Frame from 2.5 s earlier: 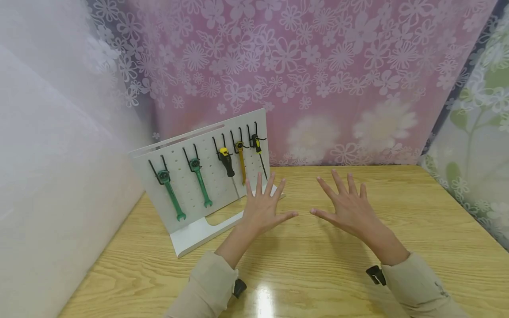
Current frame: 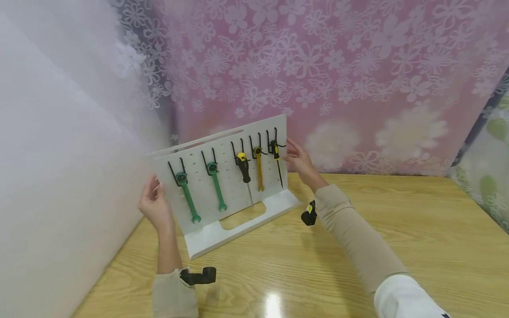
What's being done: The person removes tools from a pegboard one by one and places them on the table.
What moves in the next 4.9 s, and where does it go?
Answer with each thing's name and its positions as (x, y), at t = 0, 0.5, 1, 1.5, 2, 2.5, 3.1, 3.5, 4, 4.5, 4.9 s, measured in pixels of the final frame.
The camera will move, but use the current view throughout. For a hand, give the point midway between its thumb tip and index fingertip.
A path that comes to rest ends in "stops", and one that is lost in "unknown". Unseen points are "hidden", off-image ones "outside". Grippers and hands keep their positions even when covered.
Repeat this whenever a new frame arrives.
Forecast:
white pegboard tool stand: (228, 186) (232, 186) (236, 186) (241, 187) (240, 188) (244, 185) (249, 184) (249, 183) (244, 183) stops
green combination wrench: (189, 198) (189, 197) (191, 194) (193, 190) (192, 189) (197, 184) (204, 180) (204, 181) (199, 179) stops
green combination wrench: (217, 187) (218, 188) (221, 187) (223, 187) (222, 187) (226, 184) (230, 181) (230, 181) (224, 180) stops
left hand: (164, 178) (166, 175) (169, 171) (174, 166) (176, 163) (183, 157) (189, 154) (190, 153) (185, 152) stops
right hand: (291, 147) (296, 150) (302, 154) (309, 159) (314, 168) (320, 170) (323, 171) (323, 172) (317, 172) stops

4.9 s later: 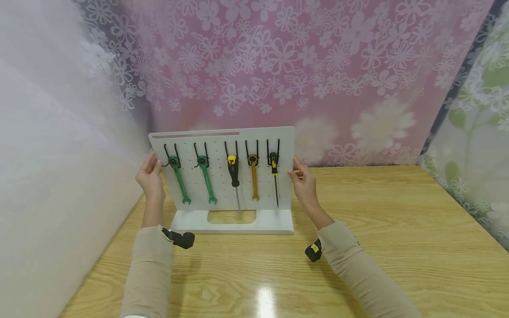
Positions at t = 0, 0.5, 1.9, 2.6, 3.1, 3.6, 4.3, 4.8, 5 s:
left hand: (163, 156) (163, 155) (163, 156) (166, 167) (181, 173) (184, 176) (185, 179) stops
right hand: (296, 163) (296, 163) (296, 163) (304, 159) (247, 178) (210, 193) (200, 205) stops

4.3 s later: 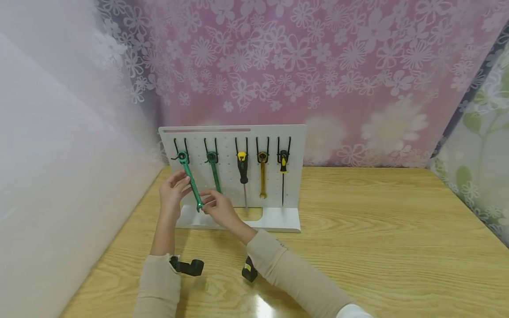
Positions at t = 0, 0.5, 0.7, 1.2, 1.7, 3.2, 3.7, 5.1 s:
green combination wrench: (192, 182) (190, 184) (189, 185) (188, 187) (191, 188) (287, 200) (304, 205) (318, 221)
left hand: (194, 174) (193, 175) (191, 176) (190, 179) (193, 180) (289, 191) (308, 195) (322, 213)
right hand: (207, 200) (207, 201) (207, 202) (207, 205) (210, 208) (297, 221) (313, 225) (329, 235)

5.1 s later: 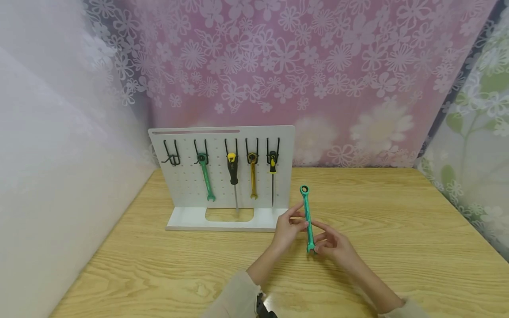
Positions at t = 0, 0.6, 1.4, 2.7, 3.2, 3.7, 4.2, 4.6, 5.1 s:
green combination wrench: (308, 220) (304, 228) (301, 234) stops
left hand: (312, 212) (309, 230) (306, 239) (304, 242) (303, 242) (303, 243) (303, 242) (306, 239) (301, 231)
right hand: (318, 234) (315, 239) (312, 243) (308, 246) (307, 247) (306, 247) (309, 244) (310, 242) (309, 236)

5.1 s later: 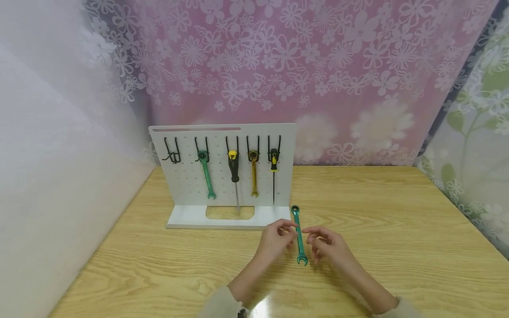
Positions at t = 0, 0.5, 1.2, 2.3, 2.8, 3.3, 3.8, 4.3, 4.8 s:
green combination wrench: (208, 175) (208, 175) (208, 175) (208, 176) (210, 180) (208, 184) (207, 188) (208, 191) (231, 193)
left hand: (302, 229) (281, 207) (220, 177) (210, 171) (210, 172) (209, 175) (208, 179) (208, 184) (233, 183)
right hand: (310, 234) (297, 221) (252, 200) (218, 193) (219, 200) (219, 203) (219, 208) (221, 213) (242, 216)

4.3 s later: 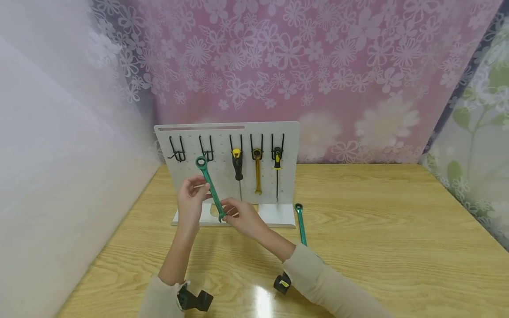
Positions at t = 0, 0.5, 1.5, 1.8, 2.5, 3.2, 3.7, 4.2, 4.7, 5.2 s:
green combination wrench: (212, 189) (235, 190) (288, 201) (298, 206) (311, 214) (312, 223) (312, 226) (311, 230) (312, 232) (313, 234)
left hand: (213, 182) (237, 181) (290, 190) (300, 194) (314, 208) (316, 225) (316, 228) (316, 231) stops
right hand: (226, 210) (246, 214) (295, 225) (307, 227) (319, 228) (322, 234) (322, 236) stops

